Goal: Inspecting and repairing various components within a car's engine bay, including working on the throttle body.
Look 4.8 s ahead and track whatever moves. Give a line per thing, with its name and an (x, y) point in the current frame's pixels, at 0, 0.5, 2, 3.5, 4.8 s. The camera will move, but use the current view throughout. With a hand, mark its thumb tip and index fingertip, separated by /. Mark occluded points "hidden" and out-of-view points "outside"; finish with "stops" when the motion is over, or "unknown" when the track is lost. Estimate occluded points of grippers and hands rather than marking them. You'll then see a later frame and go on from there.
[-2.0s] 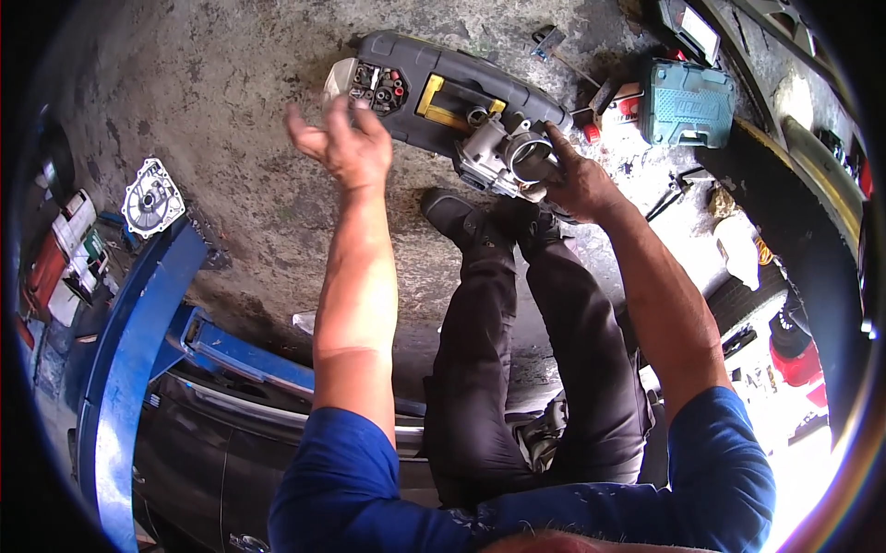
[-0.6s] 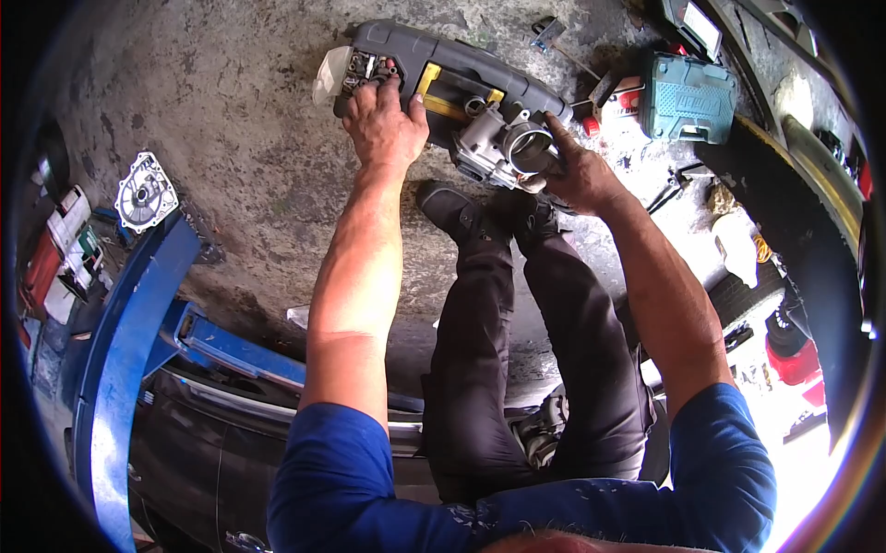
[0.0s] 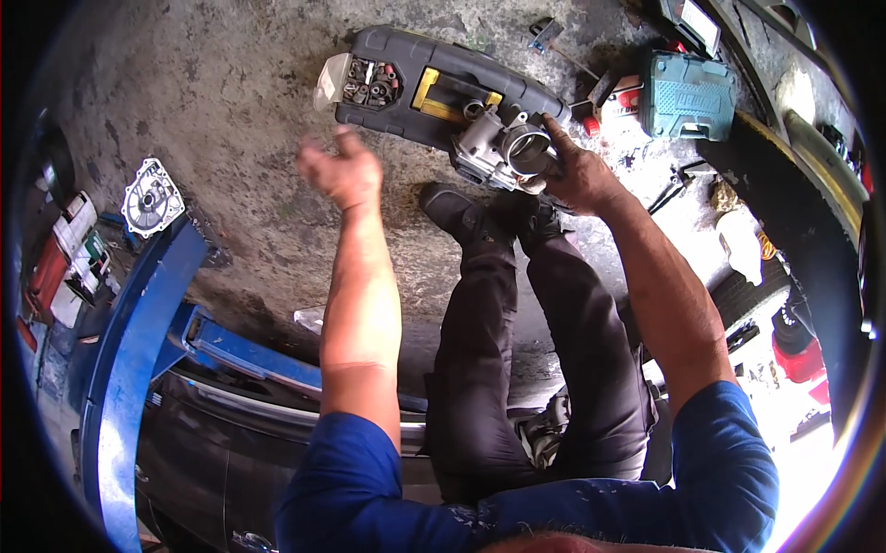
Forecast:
metal throttle body: (501, 151) (502, 150) (389, 136) (520, 185) hidden
translucent toolbox compartment lid: (331, 80) (369, 81) (365, 83) hidden hidden
dirty pink and black rag: hidden hidden (456, 207) (525, 249) (751, 382)
left hand: (348, 123)/(318, 121) (373, 90)/(320, 77) (383, 163)/(346, 154) (587, 332)/(581, 281) (753, 424)/(747, 417)
right hand: (552, 180)/(548, 115) (551, 179)/(549, 115) (429, 172)/(437, 96) (584, 289)/(562, 277) (676, 499)/(677, 493)

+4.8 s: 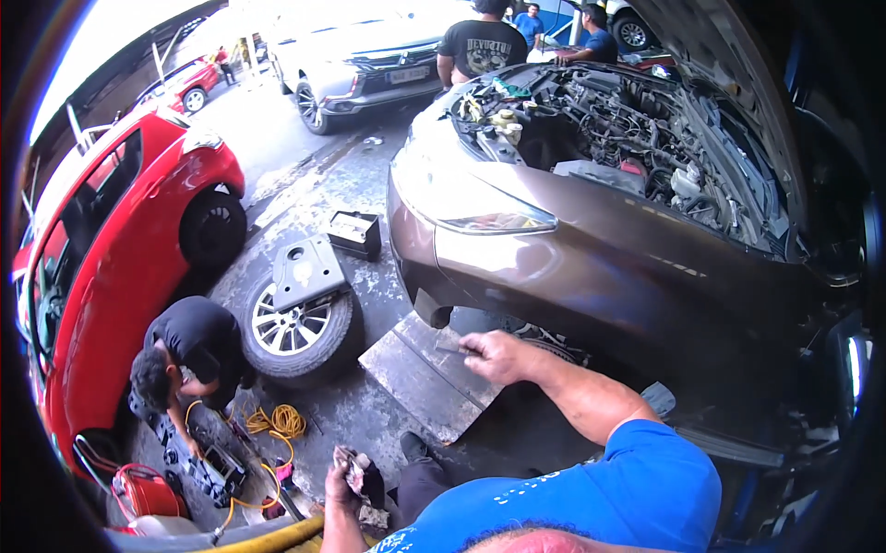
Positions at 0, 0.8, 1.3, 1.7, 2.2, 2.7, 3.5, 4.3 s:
dirty pink and black rag: (360, 477) (411, 159) (472, 72) (476, 111) stops
chrome socket with extension bar: (458, 350) (619, 174) (608, 189) (567, 150) (528, 137) (530, 145) stops
left hand: (345, 463)/(351, 452) (395, 132)/(401, 132) (483, 73)/(468, 66) (557, 154)/(584, 138) (524, 138)/(536, 129) (528, 148)/(537, 137) (524, 147)/(528, 139) (524, 150)/(529, 139)
right hand: (471, 364)/(461, 348) (621, 182)/(620, 170) (617, 196)/(613, 180) (573, 160)/(578, 155) (751, 180)/(767, 192) (762, 189)/(777, 212) (639, 184)/(637, 182) (664, 192)/(662, 189)

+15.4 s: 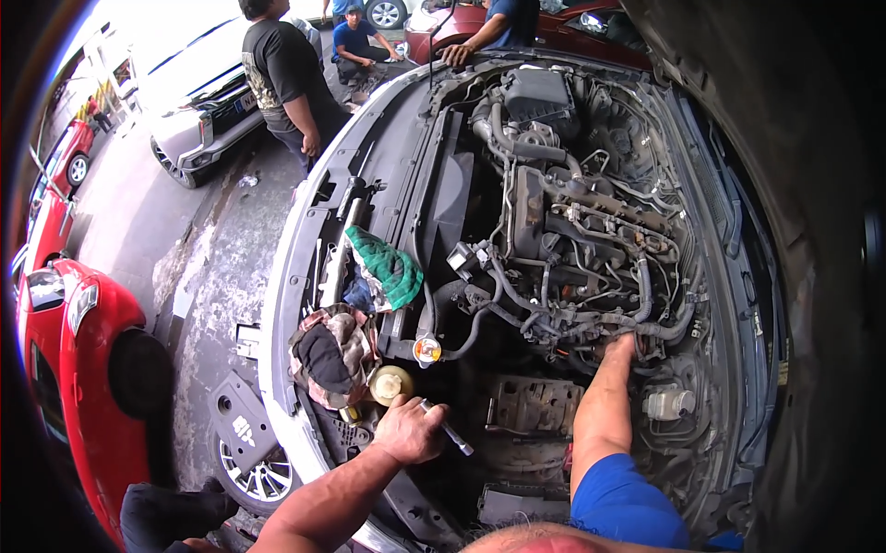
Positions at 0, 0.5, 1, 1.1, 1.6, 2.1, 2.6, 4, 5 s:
chrome socket with extension bar: (448, 429) (448, 431) (437, 433) (436, 434) (432, 433) (446, 435) (455, 428) hidden (578, 354)
left hand: (438, 433)/(445, 411) (433, 433)/(440, 411) (429, 427)/(435, 412) (429, 427)/(435, 412) (427, 427)/(432, 412) (431, 432)/(438, 413) (443, 434)/(449, 409) (631, 340)/(628, 296) (337, 373)/(330, 358)
right hand: (630, 311)/(624, 302) (630, 307)/(625, 298) (638, 316)/(636, 311) (640, 318)/(638, 313) (635, 313)/(635, 315) (628, 301)/(622, 299) (625, 328)/(623, 327) (539, 404)/(539, 392) (567, 363)/(564, 366)

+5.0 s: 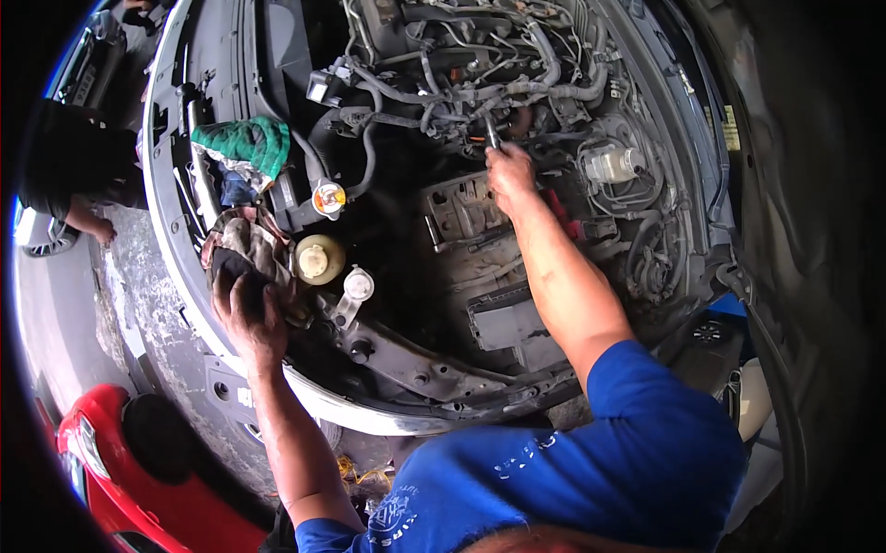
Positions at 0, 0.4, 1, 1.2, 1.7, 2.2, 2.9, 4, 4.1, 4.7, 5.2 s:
dirty pink and black rag: (249, 263) (279, 291) (367, 365) (356, 366) stops
chrome socket with extension bar: (493, 135) (489, 119) (478, 111) (481, 111) (475, 114) (474, 121) (483, 131) (481, 134) (486, 138) (490, 127) (492, 130)
black-handled ratchet wrench: (473, 241) (473, 241) (473, 241) (473, 241) (473, 241) (473, 241) (473, 241) (473, 241) (480, 239) (422, 296) (224, 379)
yellow-handled pliers: hidden (221, 267) (221, 267) (221, 267) (218, 282) (262, 307) (272, 306) (267, 292) stops
left hand: (261, 287)/(246, 277) (286, 349)/(277, 341) (327, 368)/(313, 359) (253, 314)/(238, 310) (226, 306)/(210, 296) (268, 337)/(250, 320) (272, 329)/(257, 313) (449, 235)/(445, 235) (457, 236)/(453, 236) (455, 271)/(443, 242) (206, 303)/(198, 281)
right hand: (486, 148)/(483, 152) (481, 118)/(482, 115) (478, 117)/(477, 121) (483, 117)/(480, 121) (480, 118)/(478, 120) (470, 126)/(474, 123) (476, 115)/(477, 116) (476, 119)/(477, 123) (476, 124)/(480, 123) (481, 114)/(486, 116) (486, 113)/(487, 119)

